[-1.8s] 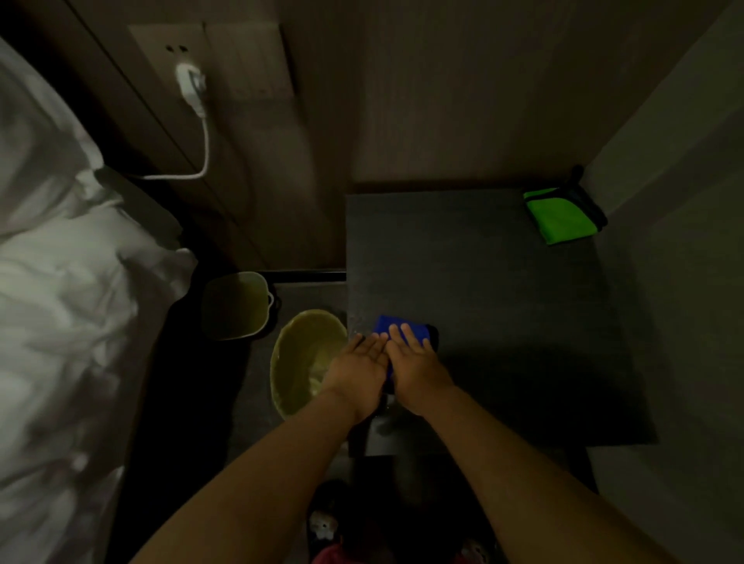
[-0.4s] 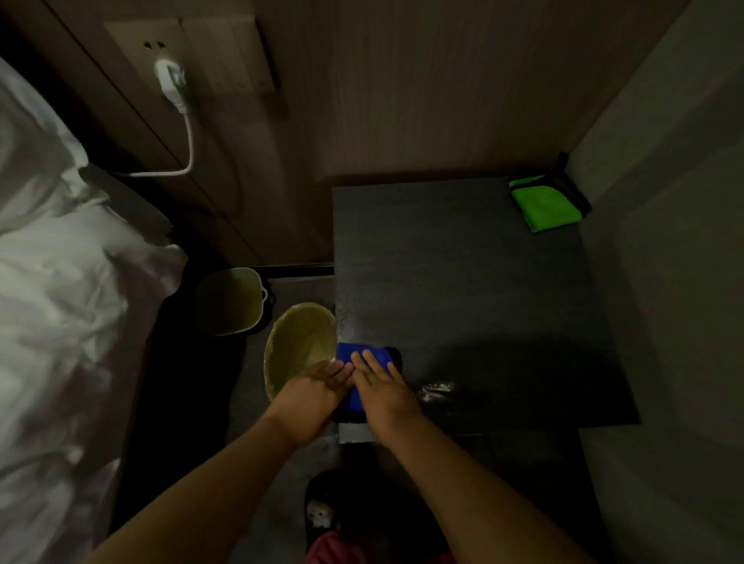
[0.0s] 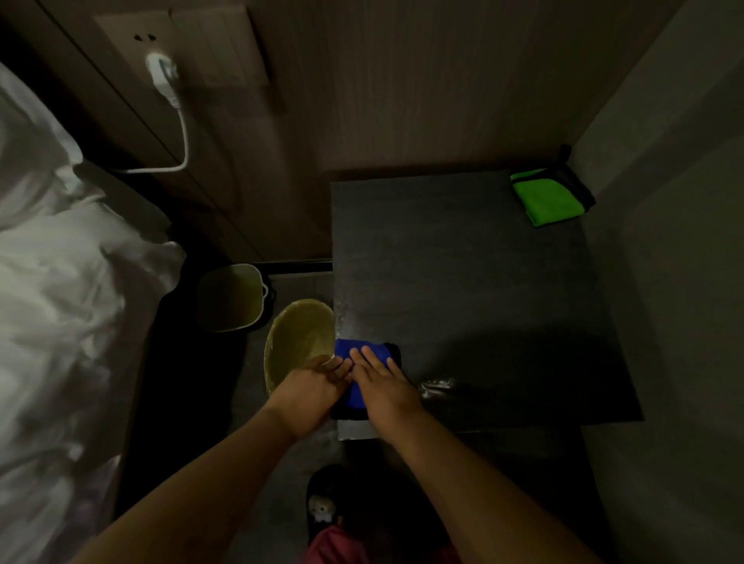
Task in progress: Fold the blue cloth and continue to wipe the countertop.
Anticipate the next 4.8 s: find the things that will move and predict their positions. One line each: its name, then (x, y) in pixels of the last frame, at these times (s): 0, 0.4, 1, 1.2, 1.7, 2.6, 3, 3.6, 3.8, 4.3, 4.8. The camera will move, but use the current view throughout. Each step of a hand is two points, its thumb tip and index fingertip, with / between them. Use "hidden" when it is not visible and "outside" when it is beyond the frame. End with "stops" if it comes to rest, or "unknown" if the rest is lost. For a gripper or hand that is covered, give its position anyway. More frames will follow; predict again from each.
blue cloth with black trim: (364, 370) (364, 372) (410, 351) (438, 338) (467, 341) (498, 380) (469, 391) (384, 393) (383, 389) (356, 355) (298, 316)
left hand: (341, 394)/(360, 361) (326, 418)/(343, 381) (383, 380)/(403, 340) (410, 360)/(433, 326) (440, 362)/(462, 328) (478, 420)/(487, 375) (446, 423)/(460, 384) (354, 433)/(371, 401) (354, 424)/(368, 406) (335, 345)/(328, 333) (247, 299)/(255, 304)
right hand: (369, 388)/(349, 348) (369, 386)/(350, 350) (419, 372)/(402, 322) (449, 367)/(431, 312) (484, 372)/(459, 313) (502, 406)/(489, 358) (469, 413)/(455, 373) (384, 458)/(377, 404) (380, 469)/(375, 417) (348, 376)/(346, 333) (290, 342)/(288, 319)

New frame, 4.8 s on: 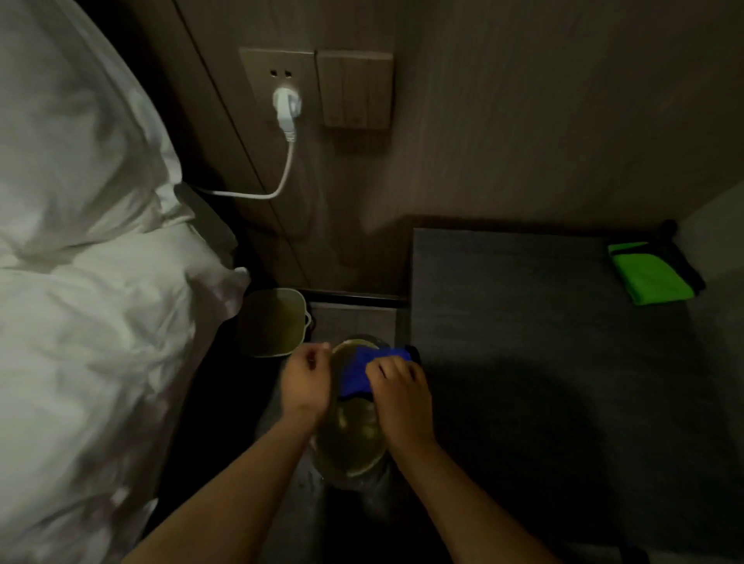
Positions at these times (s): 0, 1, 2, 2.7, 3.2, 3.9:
blue cloth with black trim: (374, 371) (351, 357) (449, 354) (460, 425) (463, 488) (635, 465)
left hand: (323, 345)/(328, 351) (348, 344)/(346, 349) (444, 384)/(458, 344) (458, 450)/(477, 422) (443, 537)/(481, 492) (637, 503)/(662, 465)
right hand: (363, 400)/(363, 373) (349, 396)/(349, 373) (453, 390)/(460, 343) (492, 508)/(476, 466) (481, 550)/(469, 489) (662, 532)/(665, 468)

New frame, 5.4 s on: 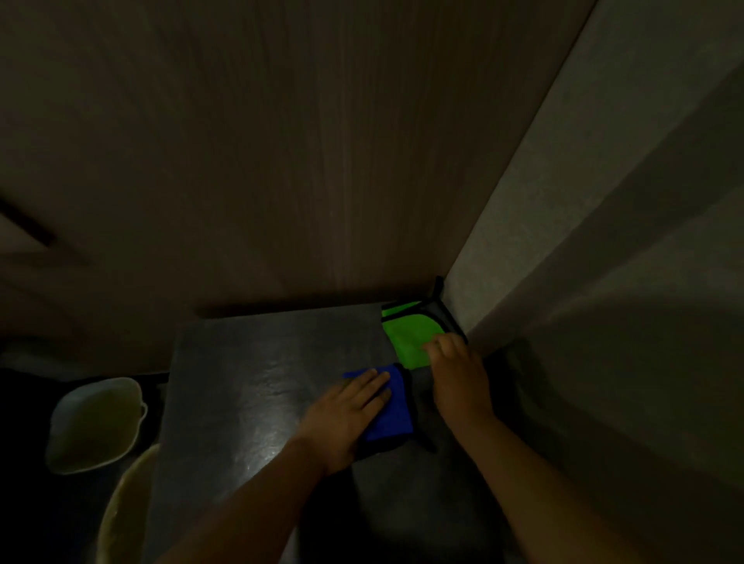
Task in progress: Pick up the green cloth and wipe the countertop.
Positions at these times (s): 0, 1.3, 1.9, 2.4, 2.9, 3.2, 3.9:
blue cloth with black trim: (381, 405) hidden (412, 327) stops
green cloth with black trim: (418, 335) (413, 330) (419, 338) (400, 330) (400, 330) (398, 325) (400, 324)
left hand: (354, 478)/(375, 416) (388, 342)/(389, 343) (404, 337)/(395, 322) (387, 328)/(368, 313) (384, 331)/(376, 331) (377, 314)/(385, 310) (383, 316)/(385, 306)
right hand: (438, 388)/(428, 366) (412, 366)/(407, 352) (430, 349)/(452, 354) (427, 324)/(436, 301) (432, 326)/(442, 312) (402, 345)/(405, 303) (399, 306)/(397, 290)

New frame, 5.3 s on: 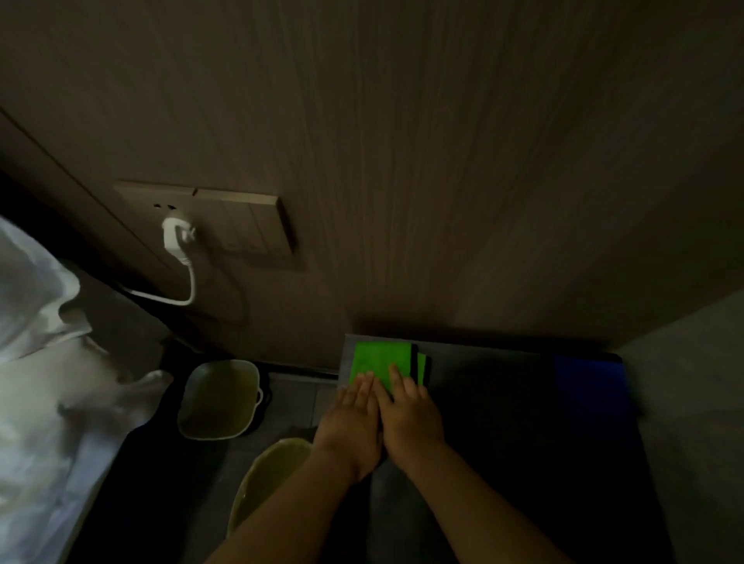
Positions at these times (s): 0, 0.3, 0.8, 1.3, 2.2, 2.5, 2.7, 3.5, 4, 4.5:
green cloth with black trim: (387, 371) (382, 358) (382, 356) (479, 368) (518, 423) (517, 429) (494, 426) (378, 418) (371, 416) (370, 440)
left hand: (388, 421)/(379, 371) (364, 405)/(360, 382) (368, 394)/(378, 357) (471, 400)/(474, 367) (508, 462)/(510, 422) (512, 473)/(510, 430) (484, 471)/(486, 428) (358, 463)/(375, 414) (338, 481)/(340, 454) (346, 490)/(362, 434)
right hand: (381, 409)/(374, 404) (368, 372)/(369, 344) (372, 373)/(371, 338) (472, 392)/(464, 349) (516, 458)/(501, 400) (508, 460)/(497, 405) (480, 457)/(473, 403) (354, 452)/(359, 396) (348, 441)/(355, 393) (352, 477)/(352, 415)

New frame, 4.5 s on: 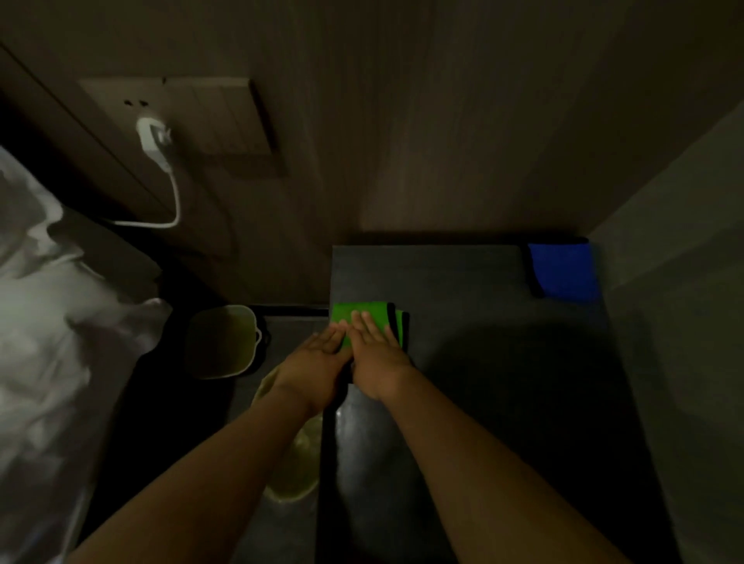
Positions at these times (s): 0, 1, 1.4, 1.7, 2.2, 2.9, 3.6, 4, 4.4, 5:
green cloth with black trim: (366, 331) (479, 356) (569, 342) (589, 330) (591, 331) (608, 417) (626, 502) (633, 524) (589, 537) (523, 532)
left hand: (350, 373)/(359, 327) (471, 399)/(479, 352) (558, 383)/(565, 341) (576, 369)/(585, 329) (579, 373)/(588, 331) (596, 468)/(606, 421) outside/(626, 509) outside/(627, 523) outside/(579, 528) outside/(505, 519)
right hand: (353, 363)/(348, 313) (471, 382)/(457, 338) (560, 370)/(546, 326) (581, 360)/(566, 314) (587, 359)/(568, 312) (599, 448)/(581, 393) (613, 527)/(598, 471) (619, 553)/(607, 494) outside/(563, 501) outside/(497, 498)

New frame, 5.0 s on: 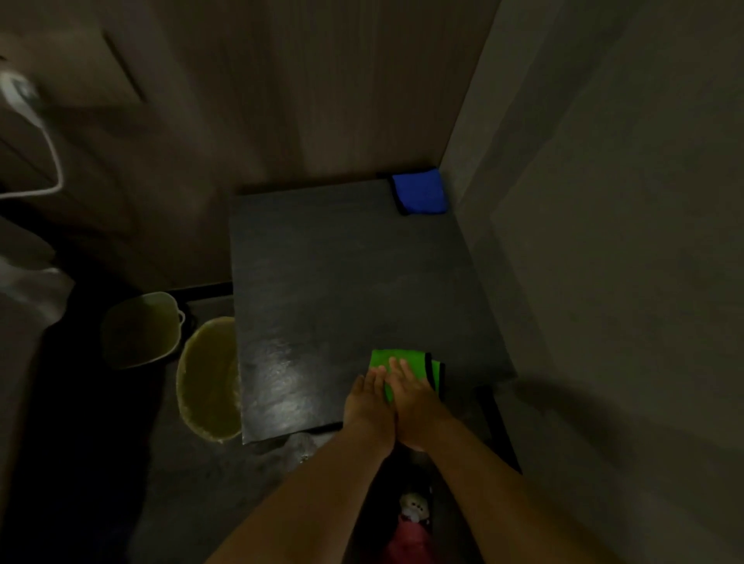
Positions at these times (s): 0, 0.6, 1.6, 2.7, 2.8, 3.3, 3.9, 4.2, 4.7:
green cloth with black trim: (405, 377) (402, 300) (368, 249) (351, 382) (348, 385) (335, 373) (292, 292) (275, 265) (267, 275)
left hand: (387, 424)/(392, 374) (399, 341)/(390, 300) (369, 282)/(360, 254) (340, 431)/(342, 386) (336, 437)/(337, 393) (324, 424)/(324, 377) (290, 330)/(286, 299) (271, 304)/(269, 274) (262, 314)/(260, 284)
right hand: (383, 405)/(386, 361) (395, 321)/(383, 287) (367, 269)/(348, 244) (345, 418)/(331, 370) (339, 422)/(327, 374) (327, 408)/(313, 366) (294, 309)/(267, 291) (276, 283)/(250, 263) (268, 296)/(243, 273)

